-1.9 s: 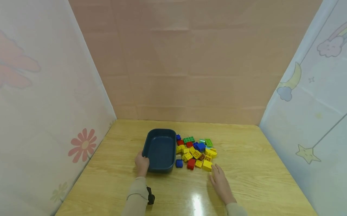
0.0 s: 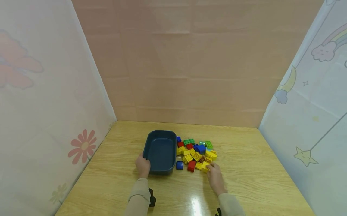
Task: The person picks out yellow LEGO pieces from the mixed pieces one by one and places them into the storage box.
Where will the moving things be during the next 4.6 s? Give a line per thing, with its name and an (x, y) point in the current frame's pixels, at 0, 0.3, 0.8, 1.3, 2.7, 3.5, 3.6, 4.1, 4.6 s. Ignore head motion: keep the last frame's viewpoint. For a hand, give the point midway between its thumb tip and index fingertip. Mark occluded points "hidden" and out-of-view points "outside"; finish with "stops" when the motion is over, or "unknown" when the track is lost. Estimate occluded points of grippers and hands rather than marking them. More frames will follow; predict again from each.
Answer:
yellow LEGO brick: (205, 167) (198, 161) (181, 159) (168, 160) (163, 166) stops
right hand: (210, 171) (203, 166) (186, 163) (171, 165) (166, 169) (166, 170) (167, 168) (178, 164) (199, 159)

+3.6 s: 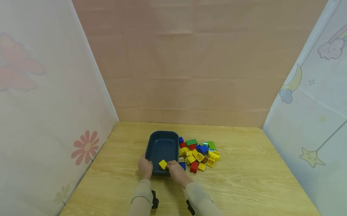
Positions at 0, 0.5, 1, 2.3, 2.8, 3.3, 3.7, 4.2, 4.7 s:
small yellow LEGO brick: (211, 163) (211, 163) hidden hidden hidden hidden hidden (209, 152) (193, 147)
right hand: (170, 170) (181, 165) (202, 161) (213, 168) (216, 169) (217, 168) (218, 164) (211, 158) (196, 154)

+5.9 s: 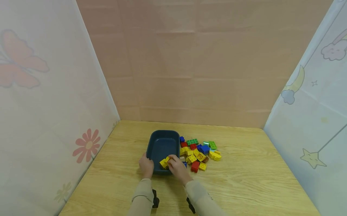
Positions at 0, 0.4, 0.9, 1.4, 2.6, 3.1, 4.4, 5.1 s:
small yellow LEGO brick: (168, 160) (167, 164) (166, 167) (171, 165) stops
long yellow LEGO brick: (215, 156) (215, 156) (215, 156) (215, 156) (215, 156) (213, 155) (214, 160) (210, 149)
right hand: (170, 166) (169, 168) (169, 169) (173, 166) (214, 159) (216, 160) (220, 165) (215, 154)

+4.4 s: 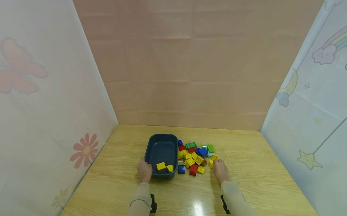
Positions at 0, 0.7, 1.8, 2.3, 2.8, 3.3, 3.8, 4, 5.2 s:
long yellow LEGO brick: (211, 163) (208, 152) (172, 155) (168, 160) stops
right hand: (218, 168) (213, 157) (175, 160) (172, 164) (171, 165) (171, 166) (171, 166) (172, 168) (188, 161)

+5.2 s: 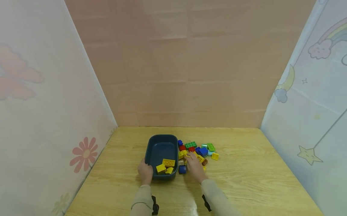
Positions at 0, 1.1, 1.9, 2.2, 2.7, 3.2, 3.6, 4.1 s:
small yellow LEGO brick: (215, 157) (213, 157) (213, 162) (213, 164) (212, 151) (192, 150) (178, 155) (171, 164)
right hand: (188, 161) (217, 158) (216, 164) (216, 167) (214, 154) (193, 151) (180, 156) (172, 166)

